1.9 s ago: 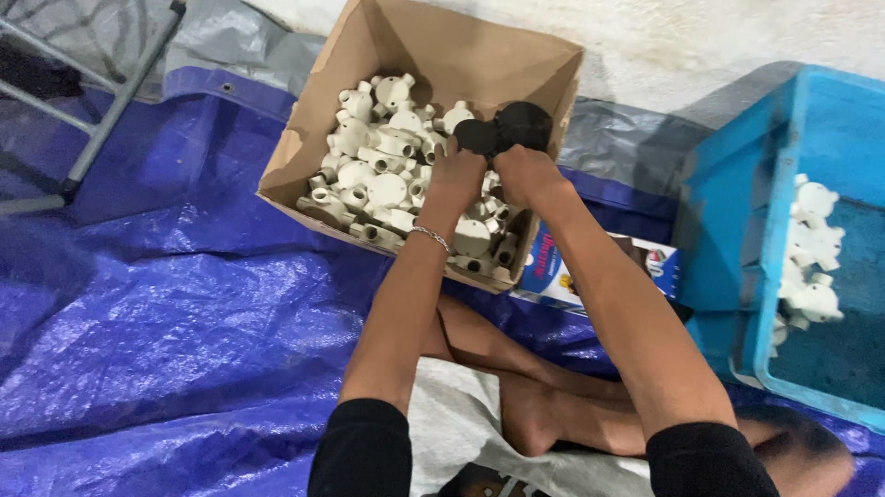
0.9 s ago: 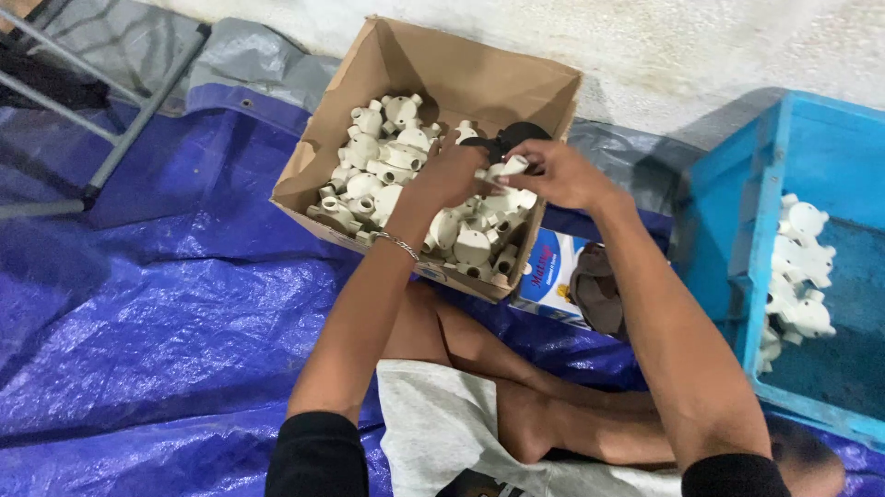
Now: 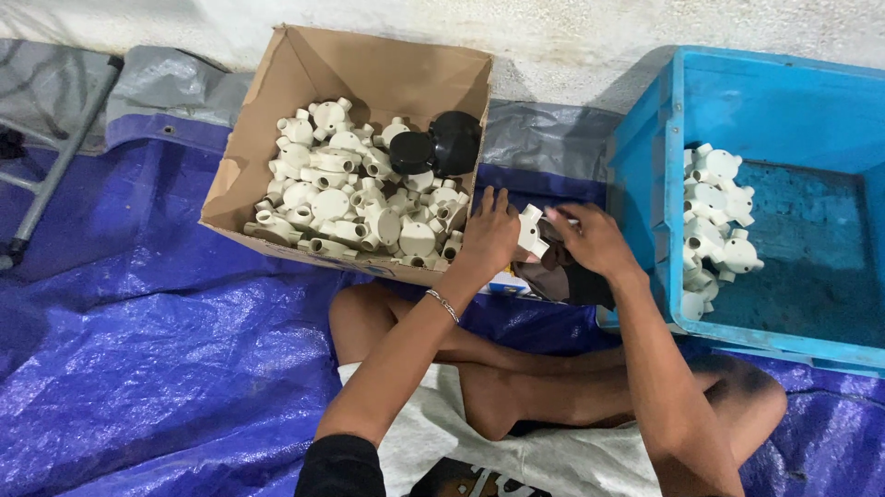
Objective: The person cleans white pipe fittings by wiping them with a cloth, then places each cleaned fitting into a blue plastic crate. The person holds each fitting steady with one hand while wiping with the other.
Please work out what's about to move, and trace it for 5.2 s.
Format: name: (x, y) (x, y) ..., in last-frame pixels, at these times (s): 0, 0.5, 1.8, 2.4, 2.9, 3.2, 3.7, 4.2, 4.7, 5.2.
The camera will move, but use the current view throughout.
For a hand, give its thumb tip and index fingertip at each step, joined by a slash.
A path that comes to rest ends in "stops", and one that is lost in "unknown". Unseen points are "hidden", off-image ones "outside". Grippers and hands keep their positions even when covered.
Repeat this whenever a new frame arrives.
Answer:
white round pipe fitting: (530, 232) (532, 238) (529, 253) (532, 253) (535, 253) (532, 244) stops
brown-grey cloth: (560, 269) (586, 261) (571, 243) (568, 239) (581, 240) (569, 241) stops
left hand: (529, 257)/(508, 209) (540, 261)/(520, 216) (533, 270)/(530, 222) (527, 265)/(529, 226) (536, 274)/(535, 223) (537, 272)/(536, 224) (535, 269)/(537, 221) (526, 263)/(540, 225) (530, 257)/(537, 225) (533, 273)/(539, 226)
right hand: (543, 216)/(549, 210) (613, 208)/(614, 201) (534, 258)/(527, 256) (521, 278)/(527, 259) (549, 249)/(553, 237) (546, 259)/(549, 255) (533, 263)/(540, 248) (542, 265)/(541, 257) (530, 266)/(537, 251) (550, 255)/(549, 246)

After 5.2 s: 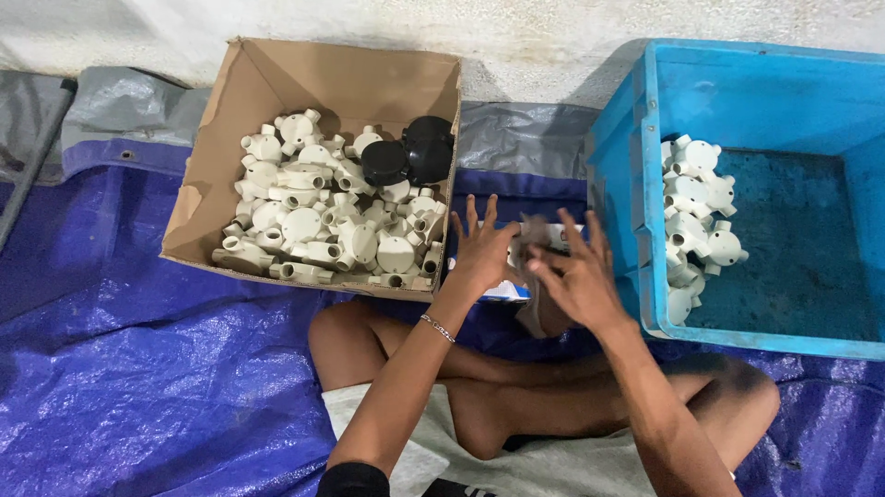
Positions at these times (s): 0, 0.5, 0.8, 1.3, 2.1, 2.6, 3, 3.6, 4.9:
left hand: (515, 282)/(518, 233) (505, 265)/(520, 234) (504, 256)/(520, 227) (515, 275)/(516, 232) (510, 265)/(514, 232) (509, 264)/(515, 232) (502, 260)/(515, 231) (505, 277)/(516, 235) (507, 271)/(519, 230)
right hand: (530, 266)/(530, 255) (511, 271)/(518, 253) (525, 260)/(527, 245) (516, 274)/(520, 257) (516, 285)/(518, 267) (508, 292)/(508, 266) (529, 267)/(529, 254) (527, 270)/(529, 256) (522, 264)/(531, 246)

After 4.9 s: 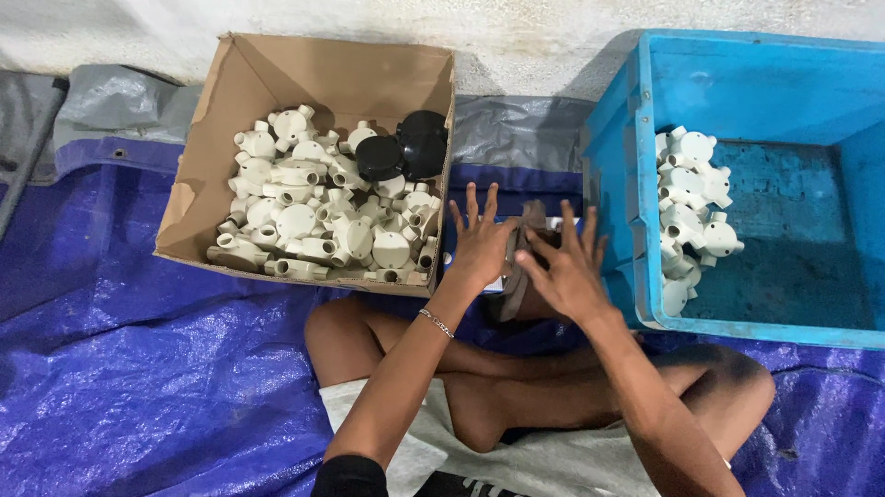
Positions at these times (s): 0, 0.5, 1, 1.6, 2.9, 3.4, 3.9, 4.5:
right hand: (518, 257)/(526, 239) (512, 277)/(519, 257) (505, 270)/(517, 250) (528, 261)/(529, 245) (512, 273)/(512, 258) (525, 256)/(529, 237) (491, 283)/(502, 258) (496, 281)/(505, 260)

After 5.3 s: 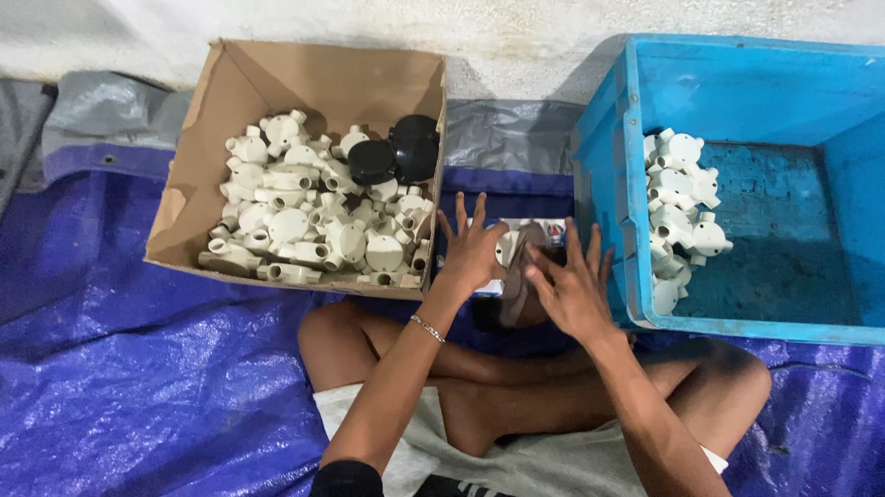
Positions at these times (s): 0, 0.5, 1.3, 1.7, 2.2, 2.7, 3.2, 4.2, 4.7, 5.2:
white round pipe fitting: (506, 248) (510, 246) (505, 252) (506, 251) hidden hidden hidden (513, 236) (527, 240) (520, 245)
brown-grey cloth: (521, 279) (520, 278) (518, 278) (519, 278) (510, 279) (515, 278) (517, 277) (515, 280) (511, 282) (506, 289)
right hand: (529, 274)/(530, 251) (520, 276)/(526, 253) (520, 272)/(523, 255) (528, 265)/(526, 247) (506, 288)/(504, 268) (523, 272)/(521, 257) (536, 255)/(528, 245) (523, 267)/(520, 253) (517, 278)/(517, 260) (505, 285)/(507, 269)

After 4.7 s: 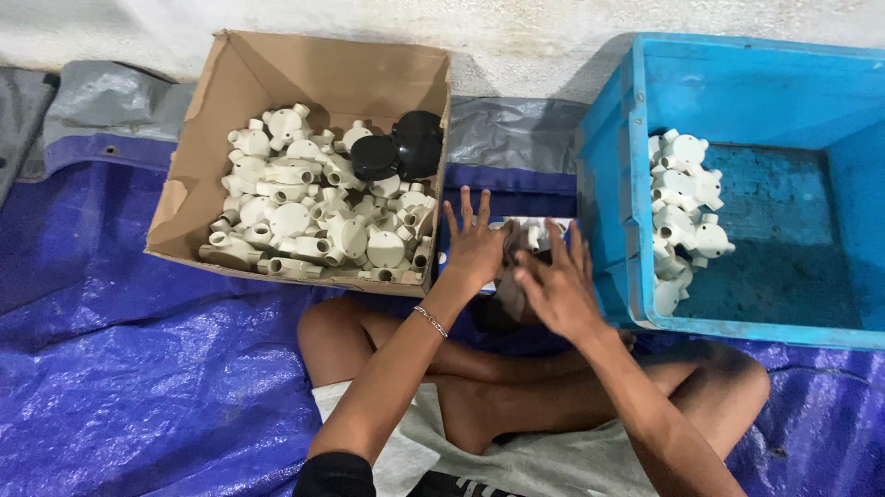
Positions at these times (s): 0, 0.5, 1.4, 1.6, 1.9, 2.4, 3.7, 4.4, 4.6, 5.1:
white round pipe fitting: (528, 237) (521, 243) (513, 245) (514, 244) hidden hidden (506, 241) (524, 241) (531, 234) (527, 243)
right hand: (518, 276)/(518, 258) (506, 283)/(508, 266) (528, 265)/(532, 247) (533, 266)/(539, 245) (518, 260)/(523, 240) (503, 268)/(511, 248) (531, 263)/(524, 251) (520, 270)/(514, 258) (534, 256)/(526, 244) (518, 270)/(515, 257)

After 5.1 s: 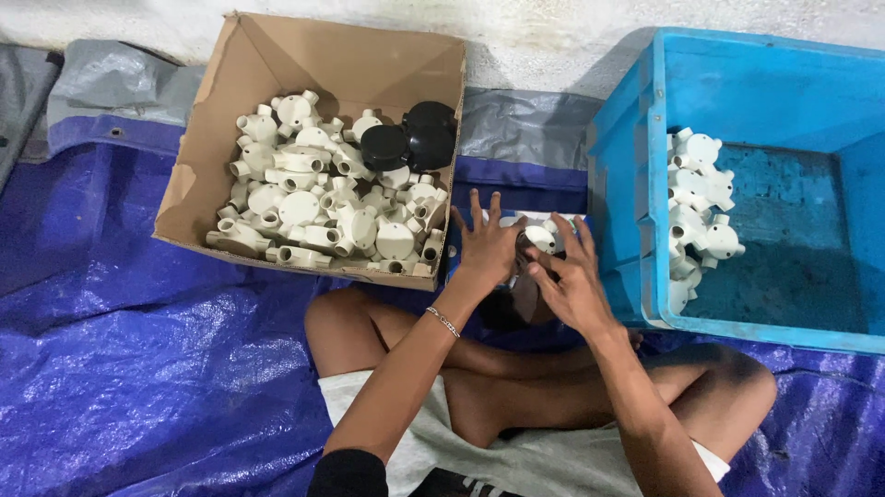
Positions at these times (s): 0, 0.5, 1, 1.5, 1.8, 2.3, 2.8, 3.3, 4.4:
right hand: (530, 266)/(526, 252) (538, 256)/(533, 240) (545, 255)/(533, 239) (525, 269)/(518, 256) (523, 271)/(515, 254) (549, 249)/(536, 234) (538, 263)/(530, 255) (532, 265)/(522, 253) (539, 261)/(534, 243)

